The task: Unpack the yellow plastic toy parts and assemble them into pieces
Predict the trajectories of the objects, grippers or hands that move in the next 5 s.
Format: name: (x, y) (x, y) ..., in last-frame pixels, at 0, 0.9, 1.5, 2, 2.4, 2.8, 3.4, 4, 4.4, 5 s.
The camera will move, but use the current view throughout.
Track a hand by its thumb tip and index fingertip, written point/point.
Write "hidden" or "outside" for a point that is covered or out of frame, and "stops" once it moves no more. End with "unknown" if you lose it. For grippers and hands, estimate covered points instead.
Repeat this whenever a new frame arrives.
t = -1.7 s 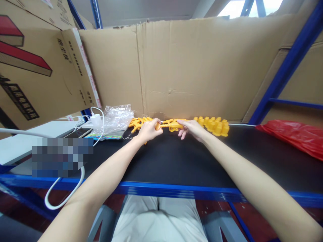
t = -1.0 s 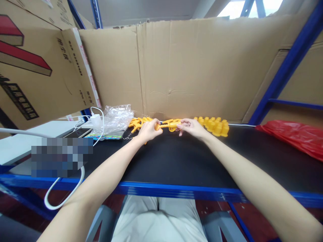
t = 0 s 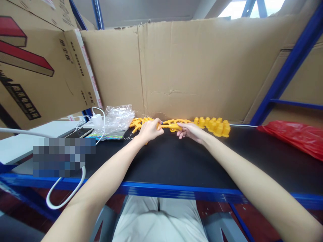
yellow T-handle corkscrew: (161, 126) (161, 128) (162, 128) (161, 125) (168, 116) (169, 116) (169, 122) (176, 122) (183, 122) (183, 122)
yellow plastic corkscrew sleeve: (175, 126) (177, 127) (175, 128) (175, 128) (179, 122) (177, 121) hidden hidden (190, 128) (190, 128)
left hand: (160, 130)/(160, 124) (161, 132)/(161, 126) (162, 132)/(163, 126) (160, 130)/(161, 125) (157, 127)/(157, 121) (156, 135)/(159, 129) (154, 133)/(156, 131) (152, 132)/(153, 130) (153, 130)/(154, 129) (157, 128)/(158, 122)
right hand: (176, 124)/(175, 129) (175, 132)/(174, 125) (174, 131)/(174, 130) (177, 132)/(173, 125) (181, 127)/(180, 121) (175, 124)/(176, 120) (166, 127)/(168, 125) (175, 126)/(175, 124) (209, 119)/(207, 117) (215, 128)/(214, 124)

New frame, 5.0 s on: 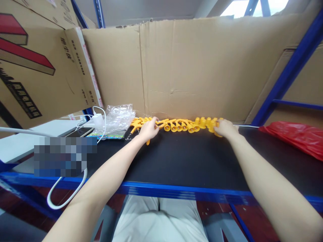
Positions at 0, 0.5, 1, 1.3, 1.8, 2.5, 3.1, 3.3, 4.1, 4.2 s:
yellow T-handle corkscrew: (156, 127) (159, 136) (161, 138) (162, 139) (161, 135) (163, 132) (163, 132) (163, 131) stops
yellow plastic corkscrew sleeve: (219, 131) (211, 130) (201, 134) (193, 131) (184, 134) (178, 132) (178, 133) (178, 131) stops
left hand: (158, 127)/(159, 122) (161, 138)/(164, 138) (155, 138)/(165, 137) (158, 140)/(161, 139) (158, 137)/(159, 136) (161, 135)/(161, 131) (161, 135)/(161, 132) (160, 134)/(160, 130) (160, 132)/(160, 127) (159, 131)/(160, 126)
right hand: (216, 128)/(216, 124) (211, 126)/(214, 125) (198, 134)/(200, 131) (192, 137)/(192, 133) (185, 137)/(180, 133) (179, 135)/(174, 129) (179, 137)/(174, 129) (179, 135)/(177, 127) (179, 133)/(179, 131) (179, 131)/(180, 133)

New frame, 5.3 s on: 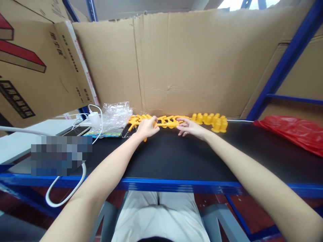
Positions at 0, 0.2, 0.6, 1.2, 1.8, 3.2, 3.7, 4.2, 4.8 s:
right hand: (177, 126)/(176, 121) (176, 127)/(176, 121) (177, 122)/(176, 124) (176, 125)/(177, 124) (176, 128)/(175, 121) (175, 128)/(174, 121) (175, 125)/(175, 126) (176, 120)/(178, 130) (176, 120)/(177, 130)

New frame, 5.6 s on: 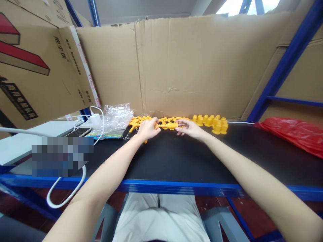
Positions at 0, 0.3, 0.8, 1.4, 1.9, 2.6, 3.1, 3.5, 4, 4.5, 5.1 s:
yellow T-handle corkscrew: (160, 126) (160, 126) (160, 126) (160, 126) (166, 115) (185, 118) stops
yellow plastic corkscrew sleeve: (174, 125) (174, 125) (173, 125) (174, 125) (181, 117) (192, 122) (194, 125) stops
yellow plastic corkscrew sleeve: (216, 130) (216, 130) (216, 130) (216, 130) (216, 130) (216, 130) (216, 130) (216, 130) (204, 130) (201, 131) (200, 131)
left hand: (158, 128)/(158, 123) (158, 128)/(158, 123) (158, 128)/(159, 123) (161, 128)/(159, 123) (156, 127)/(157, 120) (148, 134)/(154, 132) (147, 133)/(153, 132) (146, 136)/(151, 131) (148, 133)/(152, 132) (146, 138)/(154, 136) (156, 140)/(153, 138)
right hand: (175, 129)/(174, 122) (175, 129)/(174, 123) (175, 129)/(175, 123) (176, 129)/(175, 124) (183, 121)/(184, 115) (194, 123)/(188, 119) (203, 121)/(198, 113) (216, 126)/(218, 122) (200, 132)/(205, 131) (195, 133)/(201, 132) (196, 133)/(200, 132)

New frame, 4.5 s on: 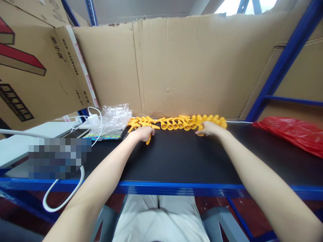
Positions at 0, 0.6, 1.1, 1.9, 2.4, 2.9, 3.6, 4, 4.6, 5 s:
yellow T-handle corkscrew: (149, 138) (151, 140) (154, 138) (156, 137) (158, 131) (157, 127) stops
yellow plastic corkscrew sleeve: (200, 130) (199, 131) (196, 132) (178, 132) (171, 130) (171, 126) stops
left hand: (145, 138)/(153, 136) (155, 140)/(152, 138) (158, 139)/(154, 137) (155, 139)/(154, 137) (157, 135)/(158, 130) (155, 131)/(155, 125) (157, 129)/(156, 123) stops
right hand: (194, 133)/(200, 131) (195, 133)/(199, 132) (191, 133)/(198, 132) (178, 135)/(174, 131) (172, 133)/(169, 128) (174, 131)/(172, 122) (174, 125)/(174, 124) (174, 127)/(175, 122) (174, 126)/(175, 125) (175, 123)/(177, 129)

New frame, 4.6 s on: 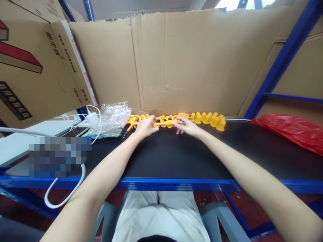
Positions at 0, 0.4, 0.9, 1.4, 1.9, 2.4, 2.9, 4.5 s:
yellow T-handle corkscrew: (157, 124) (158, 124) (158, 124) (158, 124) (161, 117) (179, 109) (181, 114) (186, 116)
yellow plastic corkscrew sleeve: (171, 122) (172, 124) (171, 123) (172, 123) (177, 117) (187, 112) hidden (193, 122)
left hand: (156, 127)/(156, 121) (157, 127)/(156, 121) (157, 127)/(156, 121) (157, 127)/(156, 121) (159, 123)/(157, 115) (151, 124)/(151, 122) (151, 125)/(151, 122) (144, 127)/(148, 125)
right hand: (173, 124)/(174, 122) (174, 121)/(176, 126) (173, 125)/(173, 121) (173, 123)/(174, 124) (179, 117)/(181, 114) (183, 115)/(185, 110) (185, 120)/(184, 116) (201, 124)/(207, 123)

